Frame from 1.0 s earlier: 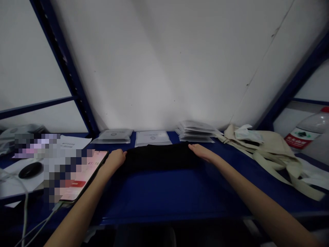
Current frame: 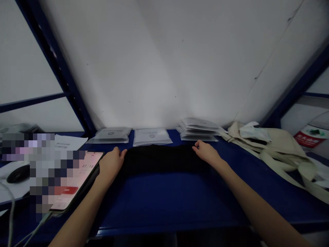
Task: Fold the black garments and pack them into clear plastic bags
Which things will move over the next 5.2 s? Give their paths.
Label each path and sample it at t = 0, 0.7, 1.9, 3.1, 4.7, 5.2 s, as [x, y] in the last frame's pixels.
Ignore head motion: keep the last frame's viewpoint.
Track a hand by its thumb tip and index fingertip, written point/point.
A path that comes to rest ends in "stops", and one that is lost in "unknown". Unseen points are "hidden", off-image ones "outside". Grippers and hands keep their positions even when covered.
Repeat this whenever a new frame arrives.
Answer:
black garment: [159, 159] [162, 160] [163, 159] [176, 159] [178, 159] [177, 157]
left hand: [124, 150]/[119, 155] [123, 160]/[119, 164] [118, 163]/[117, 155] [187, 185]/[183, 166] [167, 163]/[165, 162] [167, 167]/[167, 157]
right hand: [194, 147]/[195, 147] [199, 153]/[204, 159] [199, 154]/[204, 159] [195, 156]/[205, 161] [196, 163]/[209, 164] unknown

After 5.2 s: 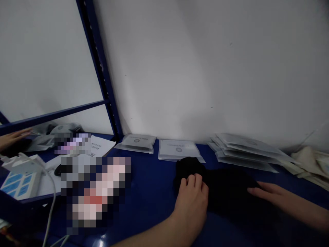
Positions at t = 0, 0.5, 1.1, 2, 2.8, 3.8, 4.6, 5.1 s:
black garment: [218, 189] [218, 179] [187, 178] [187, 174] [196, 183] [197, 174] stops
frosted plastic zip bag: [179, 150] [179, 150] [179, 150] [179, 150] [179, 150] [181, 148] [186, 148] [180, 150]
left hand: [203, 200]/[202, 185] [212, 214]/[212, 187] [217, 216]/[212, 198] [186, 186]/[187, 182] [183, 170]/[182, 169] [178, 162]/[177, 157] [183, 165]/[183, 158] [184, 167]/[181, 156]

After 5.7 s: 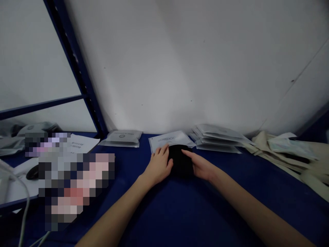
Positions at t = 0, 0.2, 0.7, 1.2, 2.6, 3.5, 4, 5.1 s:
black garment: [180, 161] [183, 162] [183, 161] [176, 160] [180, 159] [166, 160] [162, 155] [170, 152]
left hand: [172, 159]/[171, 147] [174, 159]/[174, 147] [174, 160]/[174, 152] [168, 160]/[172, 153] [182, 173]/[180, 154] [183, 177]/[184, 162] [177, 166]/[180, 155] [156, 153]/[161, 151]
right hand: [181, 152]/[174, 154] [182, 151]/[176, 153] [181, 149]/[178, 151] [179, 162]/[176, 156] [186, 148]/[185, 149] [186, 152]/[184, 155] [185, 162]/[184, 166] [163, 168]/[161, 154]

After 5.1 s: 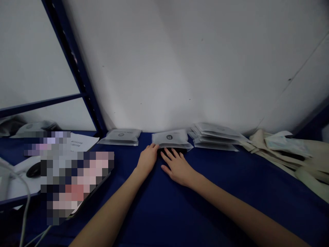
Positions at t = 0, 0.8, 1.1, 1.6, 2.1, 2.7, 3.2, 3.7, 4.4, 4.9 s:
black garment: [169, 150] [165, 146] [166, 145] [170, 146] [175, 146] [177, 146] hidden hidden hidden hidden
frosted plastic zip bag: [171, 139] [167, 137] [167, 137] [170, 139] [170, 142] [169, 142] [166, 140] [167, 141] [203, 121] [226, 126]
left hand: [155, 151]/[159, 149] [153, 148]/[152, 145] [153, 146]/[154, 146] [156, 151]/[156, 150] [163, 152]/[160, 155] [164, 152]/[162, 155] [152, 144]/[145, 147] [152, 147]/[147, 148] [154, 146]/[155, 147] [148, 146]/[146, 143]
right hand: [162, 165]/[160, 152] [167, 154]/[169, 144] [172, 152]/[173, 143] [177, 154]/[182, 146] [163, 157]/[164, 164] [165, 151]/[166, 156] [181, 142]/[182, 145] [183, 142]/[181, 145] [220, 125]/[222, 126] [224, 131]/[222, 134]

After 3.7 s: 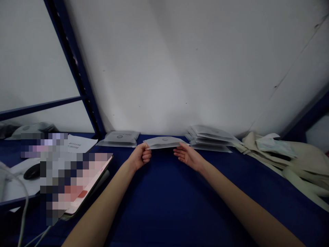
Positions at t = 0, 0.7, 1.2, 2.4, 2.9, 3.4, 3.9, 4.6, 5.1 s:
frosted plastic zip bag: [164, 143] [198, 123] [219, 128] [211, 126] stops
frosted plastic zip bag: [120, 139] [120, 139] [120, 139] [145, 143] [151, 144] [154, 143] [162, 141] [168, 143] [169, 145]
left hand: [150, 148]/[145, 149] [152, 147]/[153, 149] [146, 147]/[144, 145] [161, 153]/[164, 148] [168, 155]/[164, 154] [154, 149]/[151, 146] [142, 145]/[139, 142] [156, 153]/[155, 148] [152, 145]/[153, 146]
right hand: [179, 143]/[178, 146] [214, 128]/[215, 128] [218, 133]/[215, 136] [173, 148]/[172, 157] [167, 155]/[169, 161] [171, 151]/[174, 155] [182, 144]/[188, 148] [186, 144]/[189, 148] [169, 158]/[167, 161]

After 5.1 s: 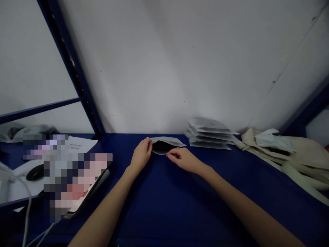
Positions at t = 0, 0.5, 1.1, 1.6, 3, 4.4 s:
frosted plastic zip bag: [168, 143] [167, 144] [162, 147] [166, 145] [164, 140] [164, 140]
black garment: [162, 146] [164, 148] [165, 147] [167, 198] [174, 185] [196, 171]
left hand: [151, 144]/[152, 145] [156, 146]/[158, 147] [153, 143]/[153, 147] [154, 148]/[153, 151] [163, 148]/[161, 150] [242, 236]/[249, 243]
right hand: [168, 156]/[166, 159] [164, 160]/[163, 155] [171, 149]/[171, 147] [187, 179]/[171, 173] [178, 162]/[172, 160] unknown

